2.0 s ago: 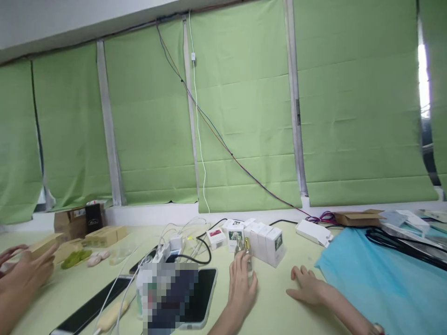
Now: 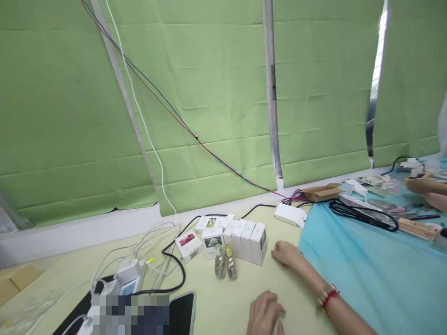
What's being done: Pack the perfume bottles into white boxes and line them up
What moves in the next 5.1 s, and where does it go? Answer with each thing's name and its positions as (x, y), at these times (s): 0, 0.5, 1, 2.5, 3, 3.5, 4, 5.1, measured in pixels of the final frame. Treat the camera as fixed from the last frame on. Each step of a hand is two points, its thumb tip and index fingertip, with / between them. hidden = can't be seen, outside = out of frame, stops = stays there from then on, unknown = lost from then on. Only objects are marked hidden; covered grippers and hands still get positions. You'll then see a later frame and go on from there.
white cardboard insert: (290, 213) (286, 214) (283, 214) (280, 217) (271, 202) (246, 279) (257, 292) (268, 306)
right hand: (277, 253)/(276, 259) (291, 220)/(299, 212) (289, 217)/(289, 214) (285, 208)/(282, 206) (289, 195)/(282, 189) (234, 274)/(224, 271) (251, 286)/(252, 243) (264, 288)/(258, 260)

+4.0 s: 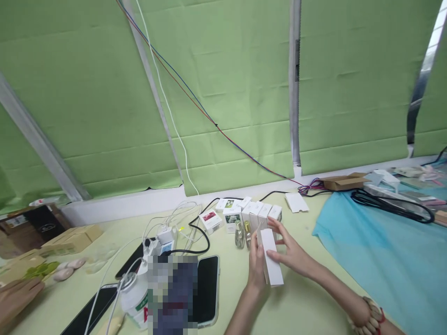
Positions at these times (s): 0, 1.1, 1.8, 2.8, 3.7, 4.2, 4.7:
white cardboard insert: (271, 257) (281, 266) (284, 255) (292, 249) (291, 248) (287, 249) (281, 254)
left hand: (261, 242)/(261, 227) (273, 245)/(272, 236) (284, 262)/(275, 235) (305, 280)/(287, 240) (300, 275)/(274, 238) (296, 276)/(266, 237) (296, 270)/(271, 241)
right hand: (266, 249)/(268, 218) (278, 252)/(272, 233) (279, 250)/(269, 240) (299, 226)/(278, 227) (289, 240)/(283, 233) unknown

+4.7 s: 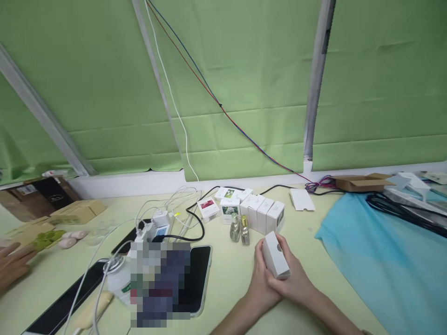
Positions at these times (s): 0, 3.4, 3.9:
white cardboard insert: (276, 255) (293, 272) (303, 284)
white box with green flower picture: (230, 195) (277, 220) (301, 239)
left hand: (291, 274)/(267, 239) (278, 265)/(284, 257) (289, 283)/(292, 262)
right hand: (270, 272)/(270, 236) (298, 210)/(289, 208) (315, 209)/(308, 205)

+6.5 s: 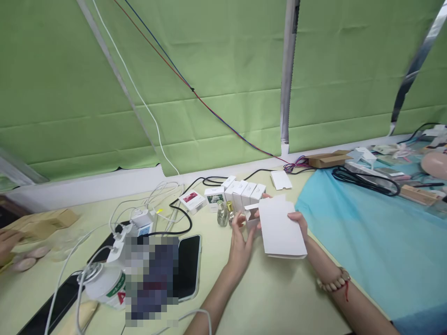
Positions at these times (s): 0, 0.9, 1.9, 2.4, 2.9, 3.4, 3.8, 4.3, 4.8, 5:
white cardboard insert: (281, 227) (286, 207) (287, 224) (288, 207) (292, 205) (298, 208) (293, 216) (293, 210) (288, 213) (288, 213)
white box with green flower picture: (253, 218) (259, 227) (260, 222) (261, 220) (263, 218) (267, 227) (264, 223) (270, 225) (269, 222) (268, 221)
left hand: (253, 228)/(241, 213) (258, 237)/(258, 223) unknown
right hand: (286, 215)/(259, 207) (297, 196)/(283, 193) (294, 208)/(271, 202) (296, 194)/(280, 192) (297, 198)/(304, 190) (312, 200)/(307, 191) (307, 208)/(299, 194) (283, 214)/(297, 194) (275, 221)/(287, 200) (274, 219)/(287, 199)

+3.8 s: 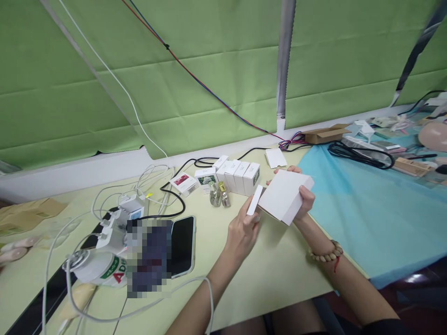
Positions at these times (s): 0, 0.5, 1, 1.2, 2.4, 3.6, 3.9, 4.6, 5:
white box with green flower picture: (256, 203) (261, 205) (260, 202) (259, 201) (248, 209) (248, 214) (247, 212) (235, 225) (226, 236)
left hand: (257, 218)/(257, 217) (263, 221)/(264, 218) (260, 221)/(263, 215) (259, 220)/(261, 214) (241, 206)/(227, 190) (239, 208)/(237, 201) (235, 204)/(238, 198) (224, 208)/(223, 204) (227, 203)/(229, 204)
right hand: (300, 186)/(292, 172) (274, 194)/(290, 173) (266, 201)/(280, 179) (265, 199)/(279, 178) (247, 206)/(255, 178) (246, 210)/(248, 199) (244, 213)/(246, 198) (256, 212)/(257, 193) (250, 205)/(247, 203)

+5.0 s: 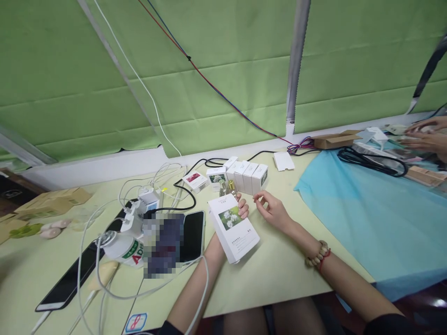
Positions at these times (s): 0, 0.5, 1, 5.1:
white box with green flower picture: (234, 228) (240, 242) (244, 246) hidden
silver-capped glass perfume bottle: (223, 190) (223, 190) (221, 195) (237, 198)
left hand: (236, 198)/(238, 200) (246, 221)/(254, 216) (251, 227)/(262, 234) unknown
right hand: (258, 202)/(254, 200) (247, 208)/(239, 194) (224, 187)/(219, 180) (235, 201)/(233, 198)

